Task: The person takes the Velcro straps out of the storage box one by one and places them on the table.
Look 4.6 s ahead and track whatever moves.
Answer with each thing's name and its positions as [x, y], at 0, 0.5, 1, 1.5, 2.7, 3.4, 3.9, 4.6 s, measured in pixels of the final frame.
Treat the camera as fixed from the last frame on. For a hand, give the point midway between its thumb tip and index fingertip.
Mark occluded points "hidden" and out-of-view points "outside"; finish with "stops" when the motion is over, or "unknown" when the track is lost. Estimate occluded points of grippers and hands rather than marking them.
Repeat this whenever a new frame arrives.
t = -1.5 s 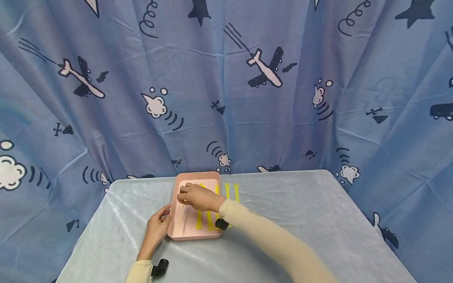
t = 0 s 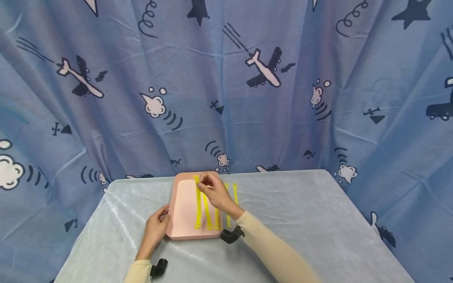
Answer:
yellow Velcro strap: [198, 193] [211, 194] [219, 194] [228, 196] [247, 203] stops
right hand: [207, 184] [219, 186] [228, 186] [237, 185] [255, 195] [250, 194] [237, 192] [223, 189]

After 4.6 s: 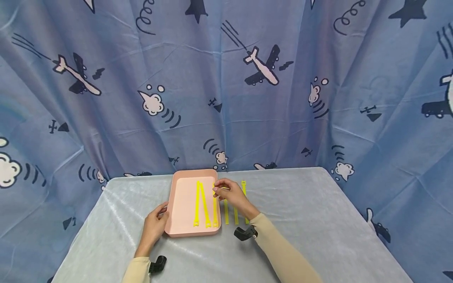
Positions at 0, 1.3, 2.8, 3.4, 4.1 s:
right hand: [221, 187] [200, 202] [200, 208] [201, 207] [199, 200]

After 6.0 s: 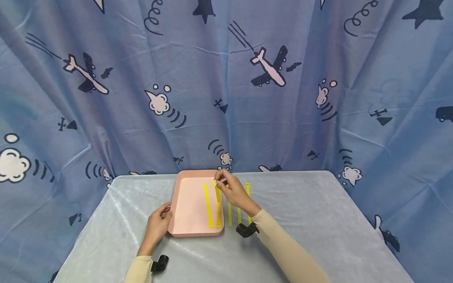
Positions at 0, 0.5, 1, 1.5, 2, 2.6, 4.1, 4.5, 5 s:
yellow Velcro strap: [217, 188] [235, 188] [245, 190] [255, 195] [260, 197] [260, 201] stops
right hand: [223, 181] [242, 177] [251, 179] [262, 182] [268, 186] [268, 191] [266, 191] [255, 189] [242, 189]

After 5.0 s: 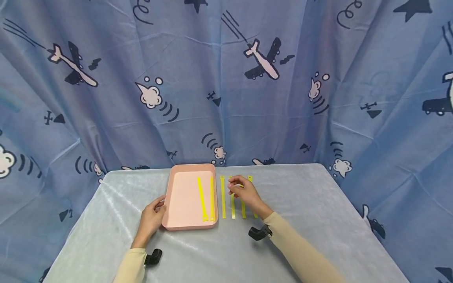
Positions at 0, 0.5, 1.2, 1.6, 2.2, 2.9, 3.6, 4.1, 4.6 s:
right hand: [236, 183] [222, 185] [206, 192] [204, 195] [205, 199] [208, 201] [206, 203] stops

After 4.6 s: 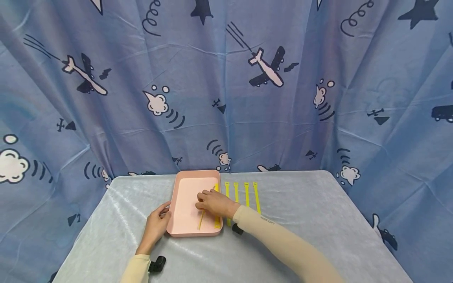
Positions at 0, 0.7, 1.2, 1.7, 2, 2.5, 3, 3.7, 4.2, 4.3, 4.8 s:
yellow Velcro strap: [205, 207] [200, 203] [203, 195] [213, 196] [219, 193] [225, 196] [235, 199] [248, 201] [258, 201] [260, 201] [265, 201]
right hand: [208, 209] [208, 201] [210, 196] [220, 189] [224, 187] [231, 186] [242, 187] [255, 189] [265, 189] [267, 189] [273, 190]

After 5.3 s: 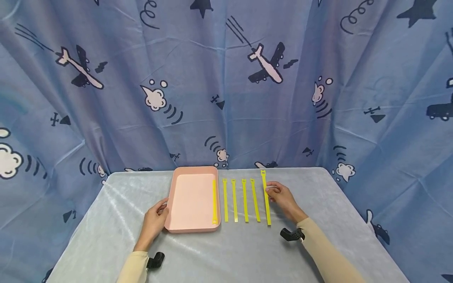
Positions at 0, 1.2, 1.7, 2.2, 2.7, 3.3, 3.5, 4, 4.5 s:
right hand: [273, 187] [272, 189] [272, 189] [269, 189] [258, 190] [246, 193] [242, 191] [232, 190] [223, 193]

